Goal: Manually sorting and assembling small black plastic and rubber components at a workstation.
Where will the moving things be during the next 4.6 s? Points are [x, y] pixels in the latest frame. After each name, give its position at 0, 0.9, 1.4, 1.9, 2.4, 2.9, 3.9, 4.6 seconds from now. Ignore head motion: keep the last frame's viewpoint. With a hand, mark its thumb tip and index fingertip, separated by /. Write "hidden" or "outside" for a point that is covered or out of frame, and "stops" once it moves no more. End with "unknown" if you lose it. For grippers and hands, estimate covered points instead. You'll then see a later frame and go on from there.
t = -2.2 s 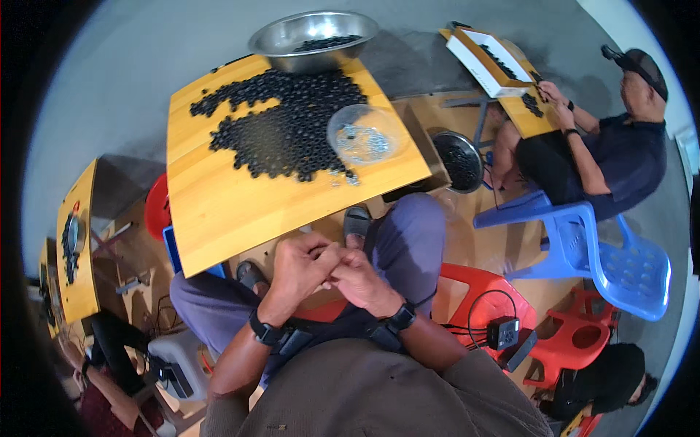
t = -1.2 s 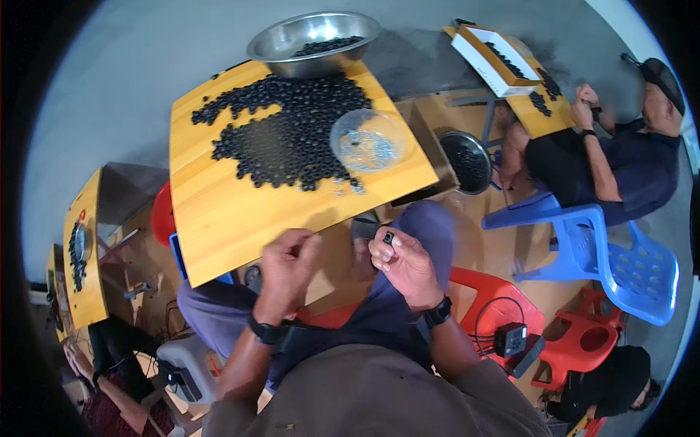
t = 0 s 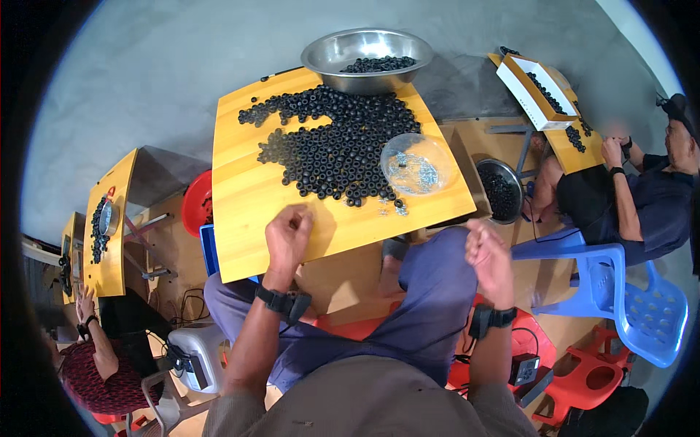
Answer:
black plastic ring: hidden hidden [301, 208] [301, 208] [301, 208] [301, 208] [299, 208] [371, 278]
left hand: [308, 220]/[305, 217] [315, 210]/[309, 204] [338, 210]/[339, 204] [333, 210]/[336, 204] [367, 220]/[366, 208] [368, 222]/[363, 213] [301, 212]/[295, 207] [366, 280]/[373, 281]
right hand: [482, 233]/[469, 227] [467, 249]/[456, 242] [467, 250]/[456, 244] [466, 250]/[455, 244] [467, 249]/[455, 244] [465, 250]/[453, 244] [464, 248]/[453, 241] [371, 284]/[365, 269]

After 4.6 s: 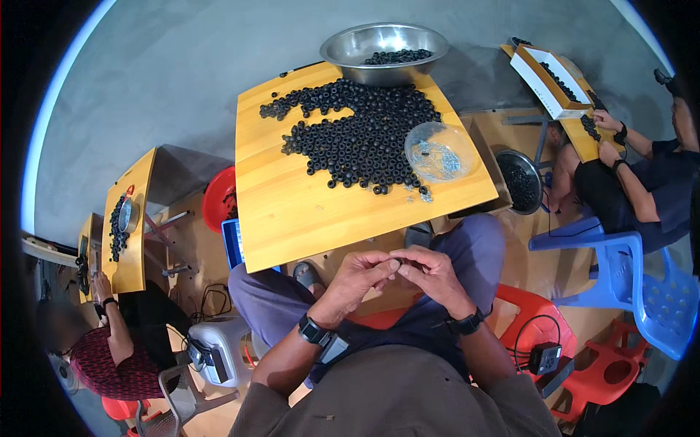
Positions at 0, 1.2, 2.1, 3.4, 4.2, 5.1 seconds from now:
black plastic ring: [398, 262] [406, 247] [393, 260] [399, 275] [470, 239] [460, 240]
left hand: [393, 266]/[399, 267] [324, 205]/[324, 200] [382, 264]/[387, 258] [402, 285]/[411, 266] [365, 171]/[363, 171] [292, 160]/[279, 140]
right hand: [398, 270]/[391, 255] [407, 254]/[399, 247] [390, 264]/[382, 259] [411, 272]/[395, 271] [474, 243]/[466, 252] [468, 244]/[457, 250]

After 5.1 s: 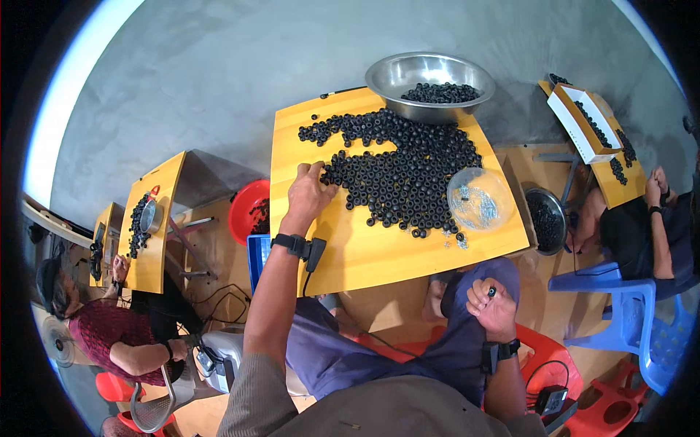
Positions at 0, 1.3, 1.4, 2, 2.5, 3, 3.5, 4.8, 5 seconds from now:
black plastic ring: [491, 292] [487, 290] [487, 291] [484, 292] [449, 303] [430, 313] [423, 320] stops
small black cap: hidden hidden hidden [333, 193] [423, 301] [419, 311] [405, 316] [415, 326] [415, 325]
small bunch of black parts: [324, 175] [318, 210] [321, 206] [321, 210] stops
left hand: [330, 189]/[318, 167] [324, 215]/[324, 198] [325, 205]/[327, 194] [331, 198]/[331, 195] [420, 311]/[421, 301] [417, 319]/[421, 307] [404, 326]/[409, 314] [413, 334]/[416, 322] [412, 331]/[420, 322]
right hand: [497, 295]/[486, 299] [492, 295]/[482, 298] [492, 294]/[481, 297] [488, 294]/[477, 299] [455, 305]/[439, 303] [439, 315]/[420, 309] [430, 323]/[414, 318] [424, 329]/[410, 321] [423, 328]/[409, 321]

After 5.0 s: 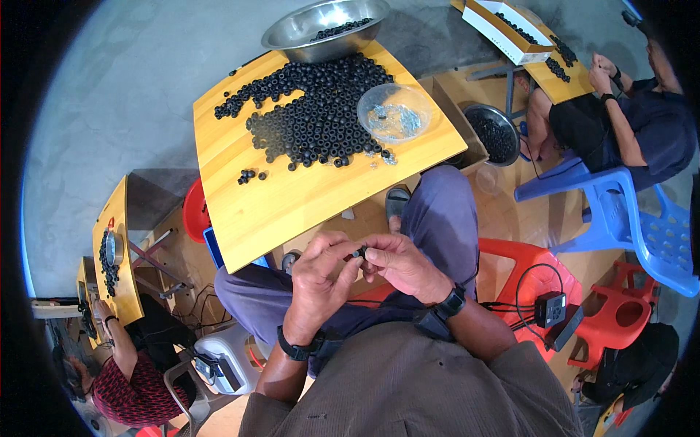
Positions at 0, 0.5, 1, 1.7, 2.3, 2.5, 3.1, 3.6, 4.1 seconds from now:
black plastic ring: [363, 251] hidden hidden hidden hidden hidden [404, 251] [489, 148] hidden
left hand: [355, 261]/[357, 247] [367, 263]/[371, 246] [376, 252]/[373, 247] [386, 249]/[375, 255] [416, 241]/[407, 245] [410, 236]/[400, 240] [422, 242]/[410, 242] [392, 246]/[388, 240] [258, 196]/[252, 184]
right hand: [368, 255]/[351, 252] [375, 258]/[361, 253] [378, 259]/[368, 263] [377, 263]/[374, 270] [408, 264]/[400, 260] [406, 256]/[395, 253] [406, 262]/[393, 251] [489, 160]/[482, 144] [463, 159]/[456, 149]

